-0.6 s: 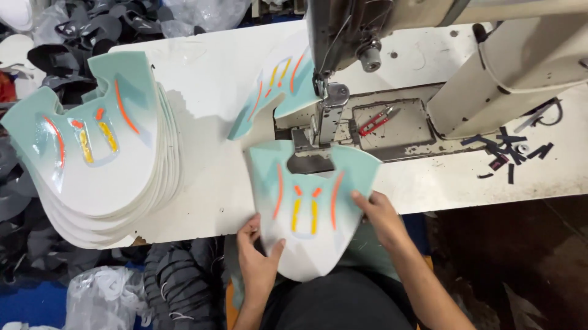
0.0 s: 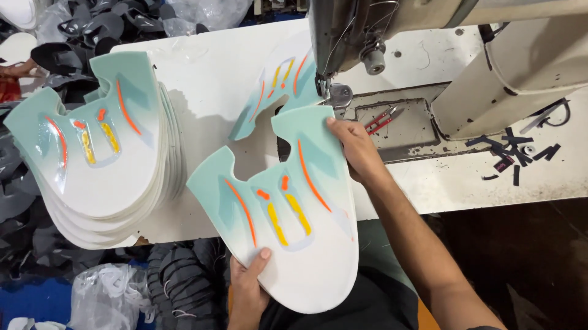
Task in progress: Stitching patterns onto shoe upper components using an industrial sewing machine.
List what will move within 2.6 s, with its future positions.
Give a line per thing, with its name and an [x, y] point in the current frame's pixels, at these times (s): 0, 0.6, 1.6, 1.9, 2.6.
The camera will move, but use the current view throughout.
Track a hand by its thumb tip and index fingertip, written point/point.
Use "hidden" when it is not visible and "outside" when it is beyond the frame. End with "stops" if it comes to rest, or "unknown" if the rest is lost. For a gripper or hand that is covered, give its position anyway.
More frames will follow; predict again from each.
mint and white shoe upper with orange and yellow stripes: [287, 213] [273, 189] [285, 174] [280, 176] [265, 141]
mint and white shoe upper with orange and yellow stripes: [280, 81] [280, 81] [302, 43] [310, 62] [310, 62]
left hand: [269, 251]/[265, 230] [256, 223]/[249, 204] [271, 205]/[266, 206] [268, 208]/[260, 204] [253, 175]/[243, 158]
right hand: [331, 120]/[320, 136] [459, 95]/[459, 100] [322, 78]/[321, 73] [343, 150]/[339, 154] [323, 126]/[311, 124]

